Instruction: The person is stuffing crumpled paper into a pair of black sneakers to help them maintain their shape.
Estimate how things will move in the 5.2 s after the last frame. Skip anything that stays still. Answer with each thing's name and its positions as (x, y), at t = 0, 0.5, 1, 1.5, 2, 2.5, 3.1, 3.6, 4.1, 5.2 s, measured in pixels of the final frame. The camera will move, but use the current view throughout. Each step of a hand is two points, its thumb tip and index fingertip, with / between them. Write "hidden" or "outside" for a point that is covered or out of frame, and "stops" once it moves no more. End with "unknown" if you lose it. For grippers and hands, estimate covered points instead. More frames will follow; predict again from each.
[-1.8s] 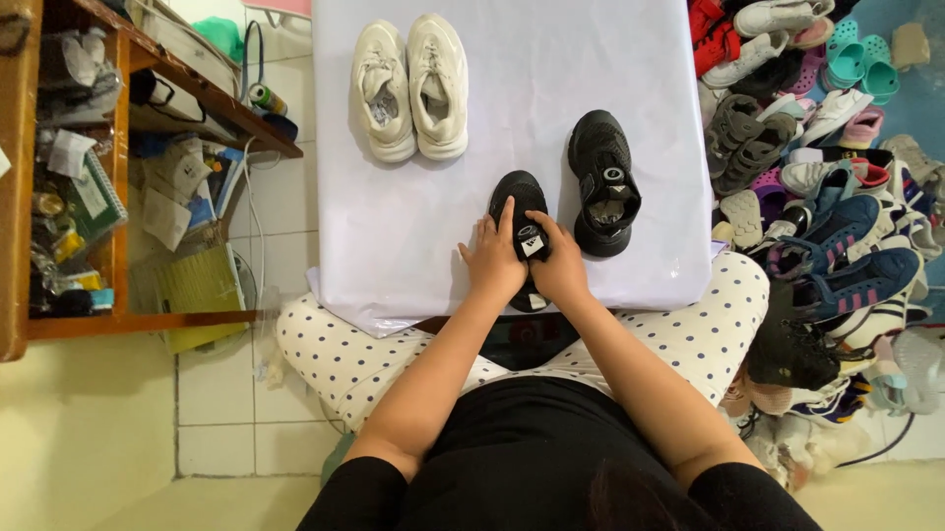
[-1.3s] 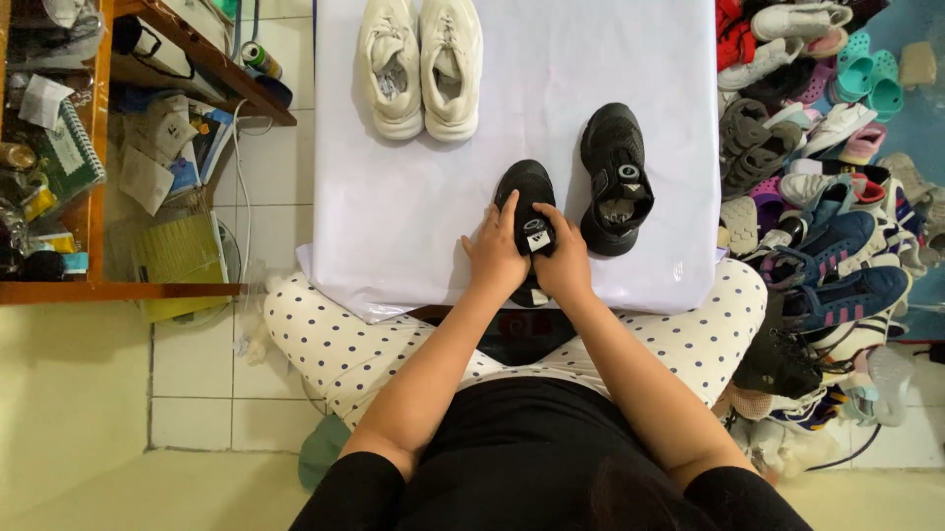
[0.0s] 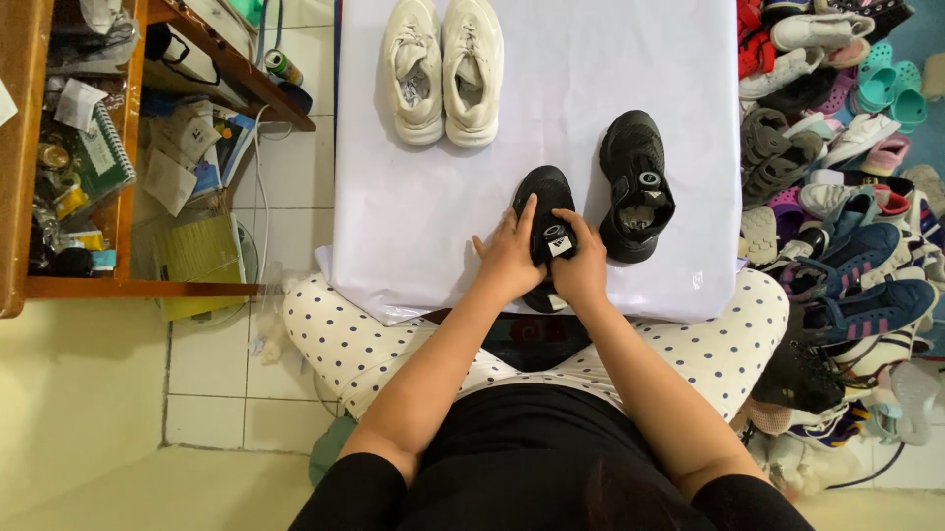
left hand: (543, 268)/(532, 195) (543, 268)/(530, 196) (541, 267)/(531, 197) (539, 266)/(524, 198) (544, 264)/(525, 195) (534, 261)/(518, 190) (540, 251)/(522, 191) (536, 248)/(527, 195) (529, 252)/(527, 195) (544, 276)/(517, 198)

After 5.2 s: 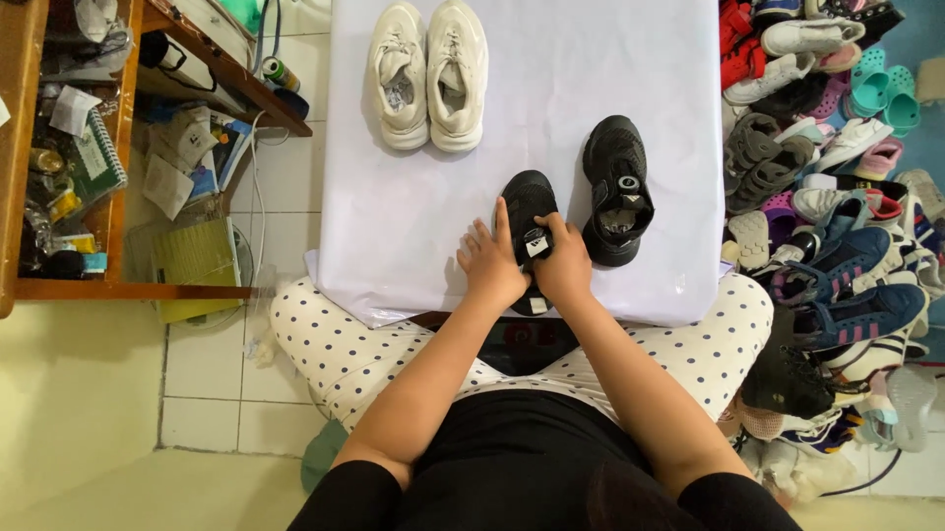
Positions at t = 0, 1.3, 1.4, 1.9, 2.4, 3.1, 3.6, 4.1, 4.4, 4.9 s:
left hand: (523, 279)/(496, 201) (522, 270)/(503, 202) (524, 270)/(504, 201) (524, 280)/(511, 204) (516, 279)/(512, 206) (529, 267)/(512, 199) (522, 265)/(515, 197) stops

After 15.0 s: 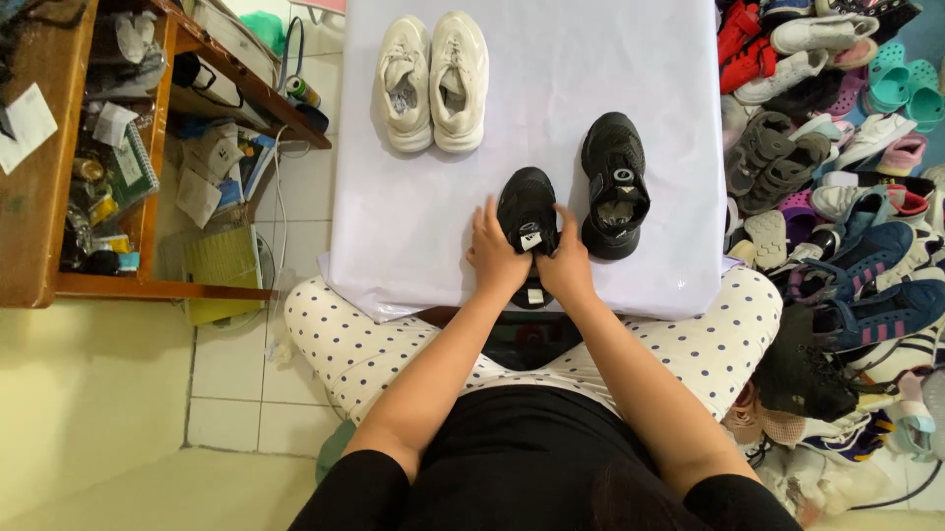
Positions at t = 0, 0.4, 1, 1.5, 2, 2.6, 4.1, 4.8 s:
left hand: (525, 247)/(495, 195) (537, 260)/(493, 216) (535, 259)/(502, 216) (541, 243)/(511, 201) stops
right hand: (541, 253)/(553, 206) (546, 270)/(562, 226) (531, 269)/(576, 227) (530, 257)/(581, 217) (540, 248)/(579, 211) (531, 249)/(571, 208) (526, 256)/(572, 214) (534, 256)/(581, 210)

